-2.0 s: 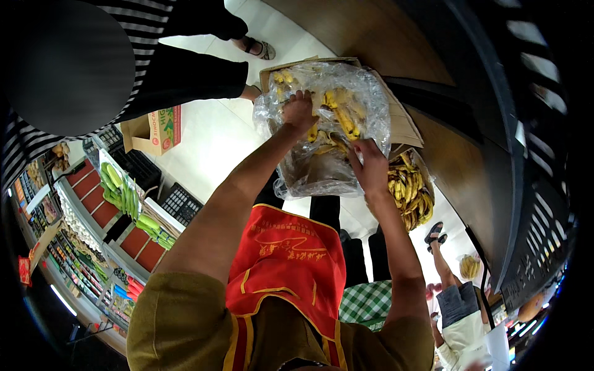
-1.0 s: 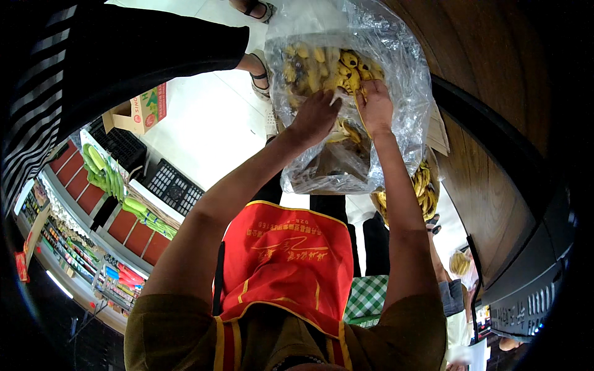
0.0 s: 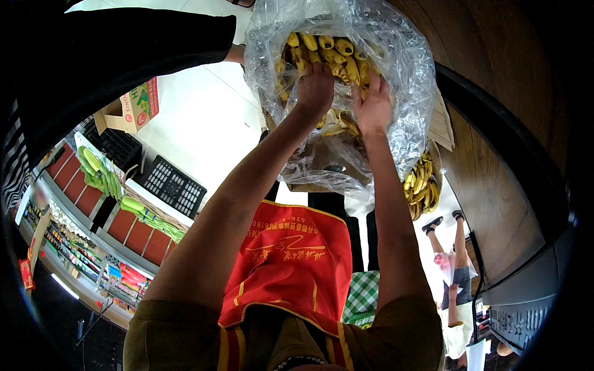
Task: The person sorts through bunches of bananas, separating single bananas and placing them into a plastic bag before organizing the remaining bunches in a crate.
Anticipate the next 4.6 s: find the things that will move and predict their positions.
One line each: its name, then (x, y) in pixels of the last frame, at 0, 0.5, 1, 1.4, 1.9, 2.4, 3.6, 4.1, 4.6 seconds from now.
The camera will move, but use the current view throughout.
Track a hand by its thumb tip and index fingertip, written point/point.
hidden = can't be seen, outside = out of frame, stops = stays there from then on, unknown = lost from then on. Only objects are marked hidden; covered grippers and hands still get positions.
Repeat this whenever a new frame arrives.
large bunch of spotted yellow bananas: (342, 74) (342, 75) (343, 90) (344, 101) (336, 105) (336, 108) (338, 114) (330, 133) (331, 157)
left hand: (325, 84)/(322, 70) (326, 97)/(321, 77) (330, 118)/(324, 96) (322, 113)/(320, 99) (312, 107)/(302, 91) (307, 107)/(298, 94) (300, 86)/(301, 77) (300, 86)/(302, 79) (311, 111)/(313, 99)
right hand: (355, 85)/(373, 70) (350, 77)/(375, 70) (344, 103)/(366, 87) (340, 128)/(358, 116) (354, 80)/(357, 76) (350, 75)/(356, 77) (341, 78)/(344, 77) (328, 132)/(333, 121) (313, 195)/(329, 183)

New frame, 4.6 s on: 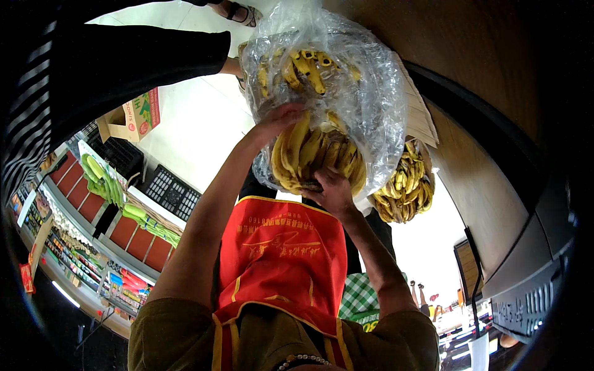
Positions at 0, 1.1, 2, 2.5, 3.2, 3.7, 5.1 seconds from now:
large bunch of spotted yellow bananas: (317, 156) (312, 352) outside outside outside outside outside
left hand: (300, 116)/(301, 106) (307, 320)/(310, 294) (376, 357)/(384, 348) (398, 363)/(405, 339) (433, 363)/(442, 299) outside outside
right hand: (303, 192)/(317, 180) outside outside outside unknown

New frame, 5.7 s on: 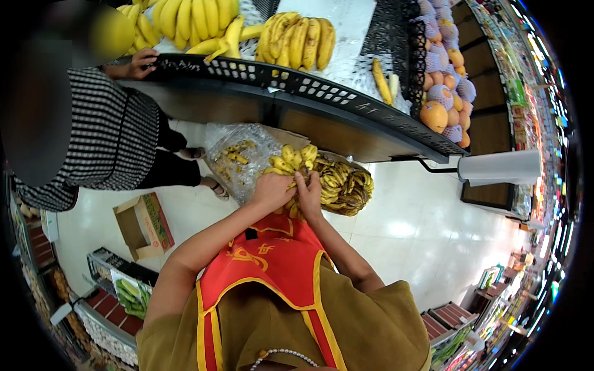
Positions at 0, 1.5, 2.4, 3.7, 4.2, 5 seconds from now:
large bunch of spotted yellow bananas: (293, 173) (296, 172) (284, 165) (326, 181) (323, 176) (281, 176)
single browned banana: hidden (301, 228) (278, 220) (261, 174) stops
left hand: (296, 188)/(287, 186) (307, 182)/(303, 194) (296, 177)/(289, 188) (270, 181)/(264, 185) (285, 163)/(293, 170) (228, 148)/(256, 142)
right hand: (298, 174)/(302, 175) (307, 174)/(309, 175) (294, 165)/(297, 168) (343, 169)/(340, 170) (355, 157)/(344, 155) (324, 177)/(317, 153)

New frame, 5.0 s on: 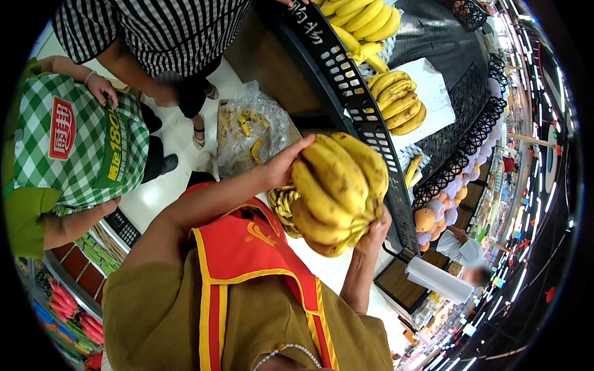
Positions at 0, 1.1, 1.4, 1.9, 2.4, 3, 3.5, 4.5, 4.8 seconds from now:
large bunch of spotted yellow bananas: (338, 193) (337, 177) (343, 174) (349, 169) (342, 169) (311, 159) (301, 147) (284, 127) (281, 122)
left hand: (311, 135)/(333, 150) (299, 170)/(317, 175) (301, 200)/(316, 171) (307, 205)/(318, 178) (299, 195)/(312, 173) (264, 160)/(286, 153) (270, 140)/(286, 139) (245, 125)/(262, 121) (245, 114)/(259, 119)
right hand: (378, 221)/(370, 196) (388, 171)/(374, 158) (393, 171)/(380, 157) (397, 167)/(383, 152) (392, 165)/(377, 151) (365, 146)/(347, 132) (347, 128)/(330, 117) (334, 101)/(313, 95) (329, 94)/(308, 90)

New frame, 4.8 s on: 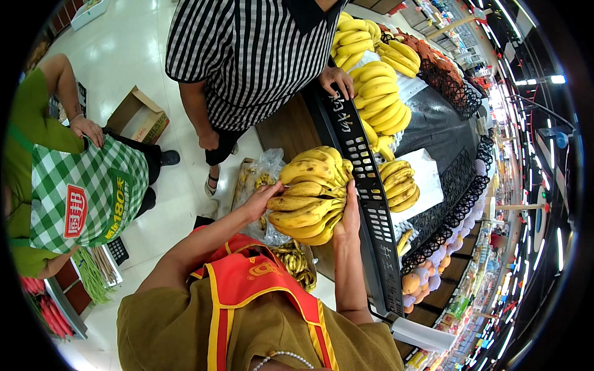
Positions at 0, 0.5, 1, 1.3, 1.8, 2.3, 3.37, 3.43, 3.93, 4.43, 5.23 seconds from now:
large bunch of spotted yellow bananas: (310, 196) (302, 180) (299, 174) (295, 173) (286, 174) (279, 182) (277, 188) (276, 189) (274, 187) (281, 184) (308, 204)
left hand: (279, 182)/(287, 188) (281, 190)/(288, 176) (278, 218)/(284, 167) (277, 215)/(284, 168) (271, 211)/(277, 168) (265, 213)/(268, 168) (267, 217)/(266, 179) (266, 216)/(266, 178) (267, 213)/(263, 172) (276, 214)/(268, 163) (287, 211)/(298, 181)
right hand: (354, 181)/(338, 175) (341, 163)/(326, 161) (334, 153)/(318, 155) (319, 158)/(310, 155) (306, 160)/(303, 149) (293, 161)/(291, 152) (286, 169)/(283, 167) (286, 169)/(283, 167) (285, 167)/(282, 165) (291, 164)/(286, 161) (328, 169)/(321, 167)

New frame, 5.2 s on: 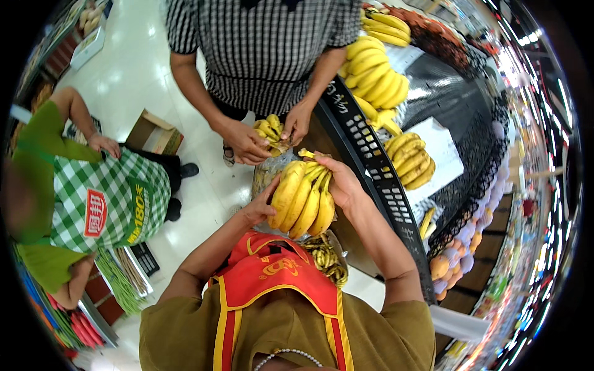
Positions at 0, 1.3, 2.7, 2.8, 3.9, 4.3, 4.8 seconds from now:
large bunch of spotted yellow bananas: (303, 198) (358, 186) (371, 219) (370, 220) (421, 215) (428, 209) (431, 201)
left hand: (277, 210)/(292, 173) (334, 148)/(358, 157) (371, 216)/(365, 190) (372, 218)/(365, 190) (429, 219)/(424, 192) (436, 205)/(429, 191) (439, 193)/(433, 186)
right hand: (318, 155)/(311, 154) (397, 190)/(371, 178) (388, 231)/(374, 207) (388, 232)/(374, 207) (427, 226)/(423, 212) (436, 219)/(432, 208) (440, 208)/(434, 198)

